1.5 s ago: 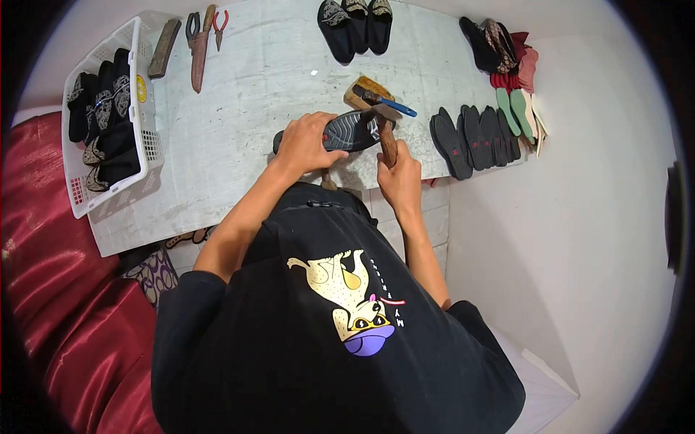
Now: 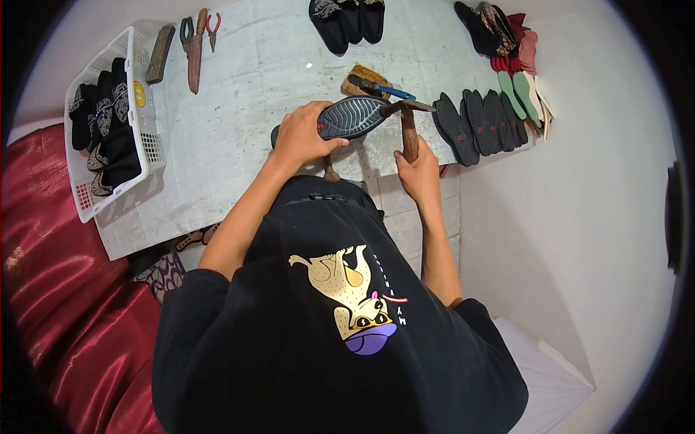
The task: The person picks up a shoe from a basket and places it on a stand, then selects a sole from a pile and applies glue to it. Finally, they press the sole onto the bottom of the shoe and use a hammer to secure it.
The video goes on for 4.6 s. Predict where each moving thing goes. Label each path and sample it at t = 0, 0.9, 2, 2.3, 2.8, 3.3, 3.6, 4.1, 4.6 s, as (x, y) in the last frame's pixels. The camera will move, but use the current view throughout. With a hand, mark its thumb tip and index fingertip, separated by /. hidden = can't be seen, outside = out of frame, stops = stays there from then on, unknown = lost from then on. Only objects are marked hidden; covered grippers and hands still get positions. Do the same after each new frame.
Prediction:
hammer with wooden handle: (409, 124) (416, 116) (387, 139) (390, 137) (423, 132) (383, 142) (381, 146) (364, 134) (357, 124)
left hand: (345, 142)/(330, 106) (350, 141)/(334, 100) (355, 139)/(341, 98) (331, 142)/(322, 108) (318, 147)/(313, 113) (316, 146)/(314, 113) (317, 146)/(315, 113) (318, 147)/(317, 111) (319, 145)/(321, 109)
right hand: (398, 153)/(407, 149) (398, 144)/(410, 145) (382, 167)/(390, 162) (385, 165)/(395, 162) (395, 157)/(402, 154) (375, 167)/(383, 164) (369, 171)/(377, 166) (366, 163)/(371, 153) (359, 151)/(365, 143)

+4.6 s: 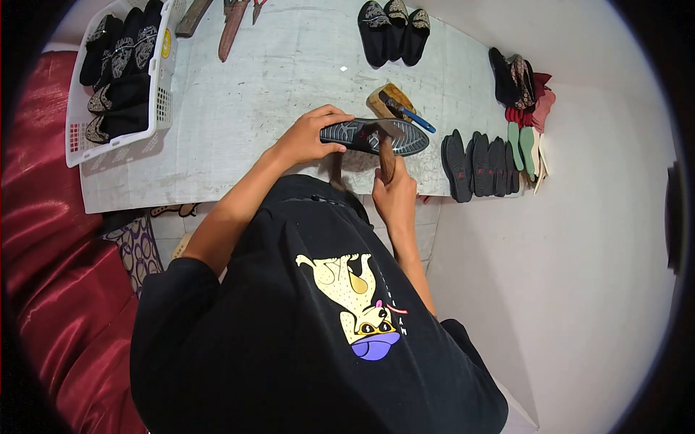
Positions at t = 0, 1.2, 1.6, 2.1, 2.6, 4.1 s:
black shoe with patterned sole: (375, 136) (399, 140) (395, 138) (397, 139) (398, 138) (365, 134)
hammer with wooden handle: (386, 144) (403, 152) (401, 148) (398, 162) (381, 154) (430, 143)
left hand: (342, 153)/(355, 119) (373, 156)/(382, 121) (371, 157)/(371, 121) (373, 154)/(370, 121) (367, 154)/(370, 121) (334, 154)/(329, 121)
right hand: (380, 170)/(388, 164) (395, 178)/(402, 170) (394, 178)/(401, 166) (389, 184)/(397, 178) (377, 179)/(383, 174) (416, 166)/(424, 164)

